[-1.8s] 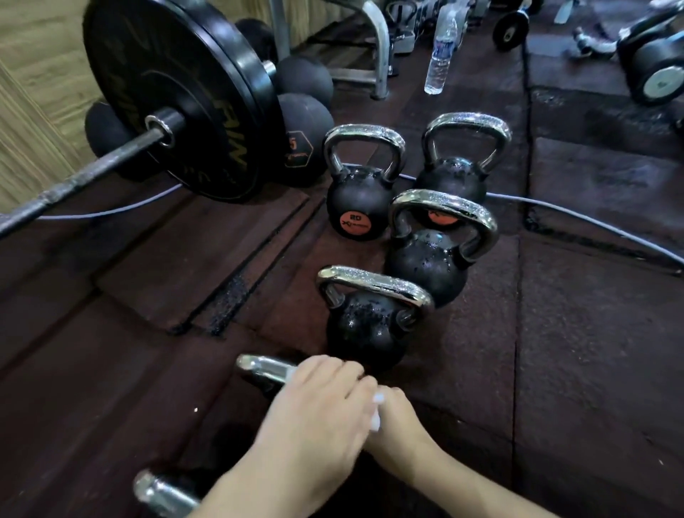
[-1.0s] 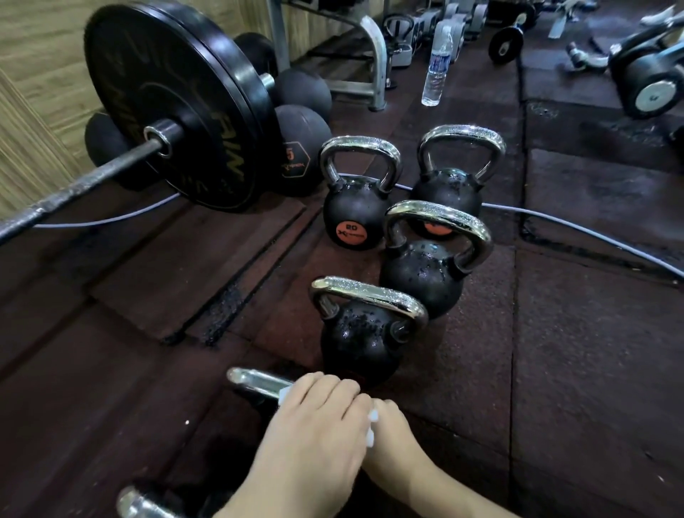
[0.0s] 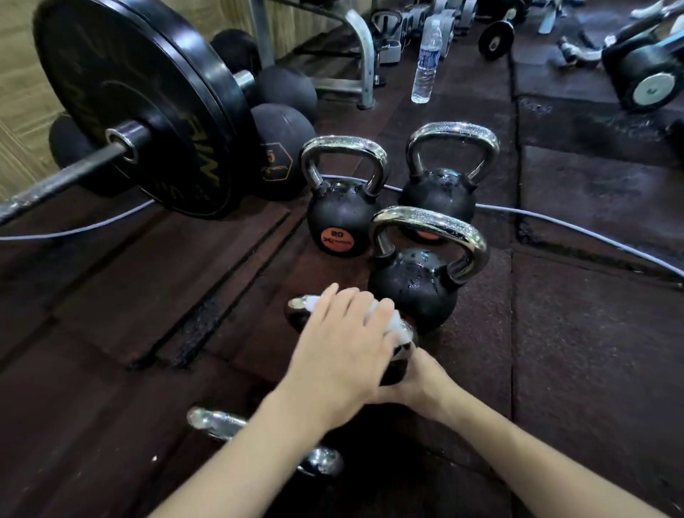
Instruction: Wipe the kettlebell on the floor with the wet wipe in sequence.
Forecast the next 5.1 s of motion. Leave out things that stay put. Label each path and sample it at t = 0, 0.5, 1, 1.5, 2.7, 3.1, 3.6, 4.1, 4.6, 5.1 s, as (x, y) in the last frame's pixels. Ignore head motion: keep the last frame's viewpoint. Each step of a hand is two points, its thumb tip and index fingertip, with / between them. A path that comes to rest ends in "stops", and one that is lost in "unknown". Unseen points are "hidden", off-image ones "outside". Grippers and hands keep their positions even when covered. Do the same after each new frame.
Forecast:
white wet wipe: (391, 320) (337, 302) (418, 327) (327, 295) (334, 301) (319, 229) (428, 214) (488, 235) (414, 205) (473, 238)
left hand: (384, 335)/(376, 312) (325, 289)/(318, 312) (415, 332)/(390, 330) (325, 286)/(331, 311) (327, 296)/(338, 307) (308, 219)/(331, 229) (427, 208)/(419, 207) (469, 246)/(453, 245) (418, 202)/(417, 201) (461, 223)/(449, 228)
right hand: (364, 402)/(374, 352) (366, 403)/(373, 352) (369, 387)/(383, 362) (366, 401)/(376, 329) (449, 378)/(453, 321) (497, 300)/(502, 256) (437, 306)/(437, 263) (437, 296)/(437, 267) (437, 299)/(440, 250) (436, 301)/(436, 255)

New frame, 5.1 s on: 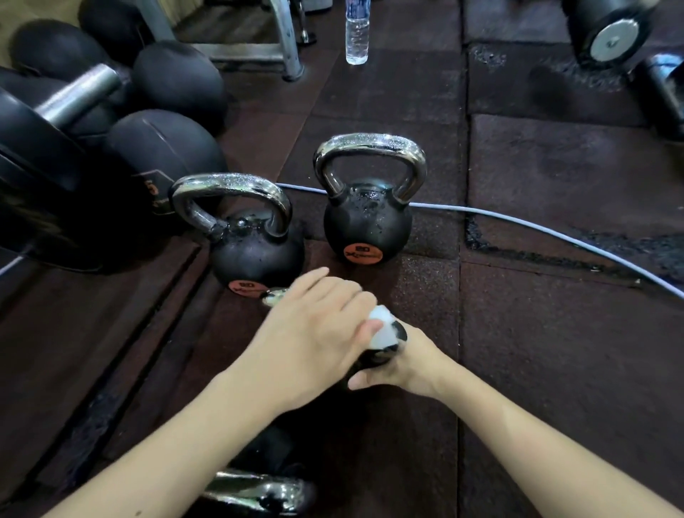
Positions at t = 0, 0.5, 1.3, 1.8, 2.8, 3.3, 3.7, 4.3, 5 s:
white wet wipe: (382, 327) (353, 309) (366, 313) (299, 298) (226, 267) (183, 248) (193, 189) (200, 179) hidden
left hand: (362, 314)/(356, 307) (341, 298)/(334, 315) (349, 309)/(339, 316) (302, 298)/(303, 308) unknown

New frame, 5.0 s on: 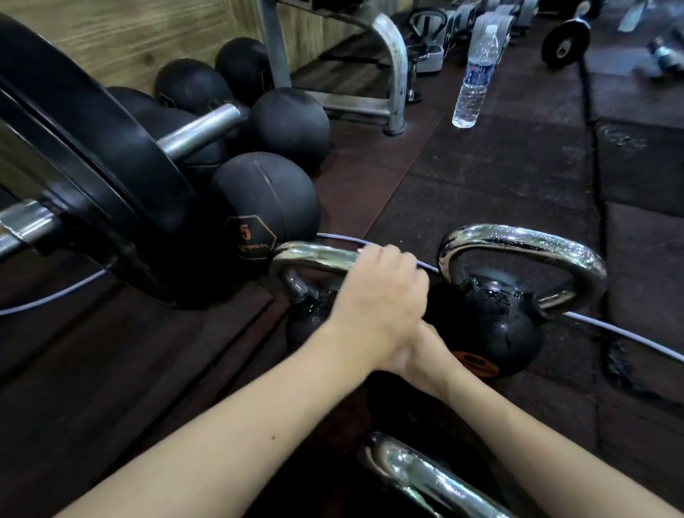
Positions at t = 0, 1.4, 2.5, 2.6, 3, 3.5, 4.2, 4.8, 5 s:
white wet wipe: hidden (280, 276) (281, 254) (273, 259) (238, 234) (318, 232) (460, 227) (588, 258) (479, 235)
left hand: (399, 288)/(388, 302) (261, 265)/(288, 261) (277, 231)/(299, 254) (277, 247)/(297, 253) (220, 261)/(219, 249) (578, 238)/(553, 247) (452, 220)/(456, 243) (565, 253)/(547, 256) (473, 221)/(471, 246)
right hand: (351, 358)/(368, 316) (355, 369)/(369, 311) (355, 369)/(378, 308) (356, 369)/(376, 300) (471, 396)/(481, 384) (522, 352)/(524, 310) (520, 350)/(529, 303) stops

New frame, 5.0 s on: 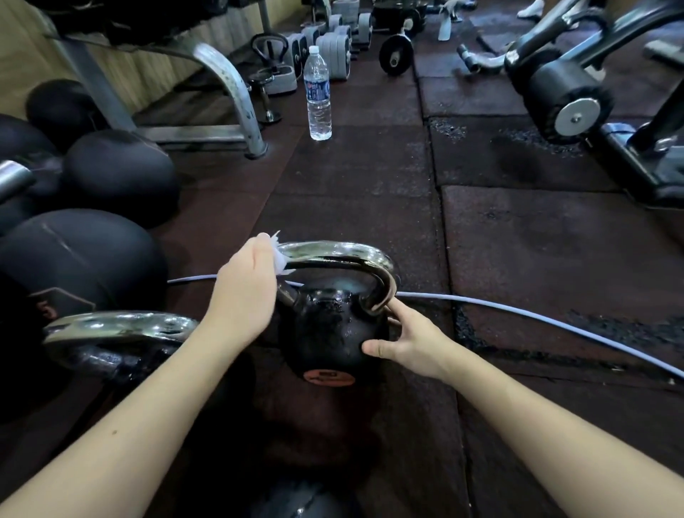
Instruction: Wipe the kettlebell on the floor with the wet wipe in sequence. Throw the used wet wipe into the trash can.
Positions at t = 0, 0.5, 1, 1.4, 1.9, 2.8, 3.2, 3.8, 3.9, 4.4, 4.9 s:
white wet wipe: (278, 256) (399, 263) (293, 241) (380, 257) (304, 253) (265, 275) (160, 355) hidden hidden hidden hidden
left hand: (269, 243)/(272, 269) (376, 264)/(371, 270) (280, 241)/(291, 261) (356, 253)/(350, 249) (283, 237)/(302, 264) (249, 295)/(266, 261) (170, 372)/(179, 338) unknown
right hand: (363, 351)/(366, 300) (355, 348)/(365, 302) (364, 351)/(368, 299) (361, 349)/(369, 295) (364, 348)/(373, 293) (362, 346)/(369, 297) (344, 360)/(372, 351) unknown

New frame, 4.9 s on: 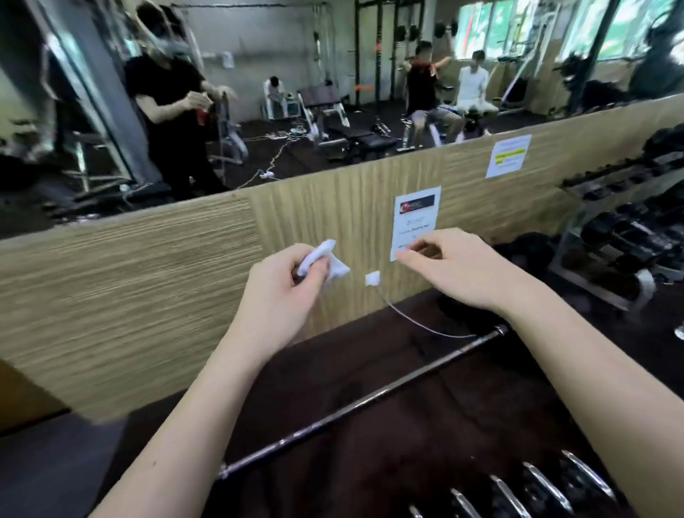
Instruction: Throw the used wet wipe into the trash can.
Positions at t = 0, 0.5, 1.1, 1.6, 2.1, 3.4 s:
white wet wipe: (323, 262) outside hidden hidden hidden outside
left hand: (322, 262)/(337, 276) outside unknown
right hand: (398, 250)/(405, 261) outside unknown

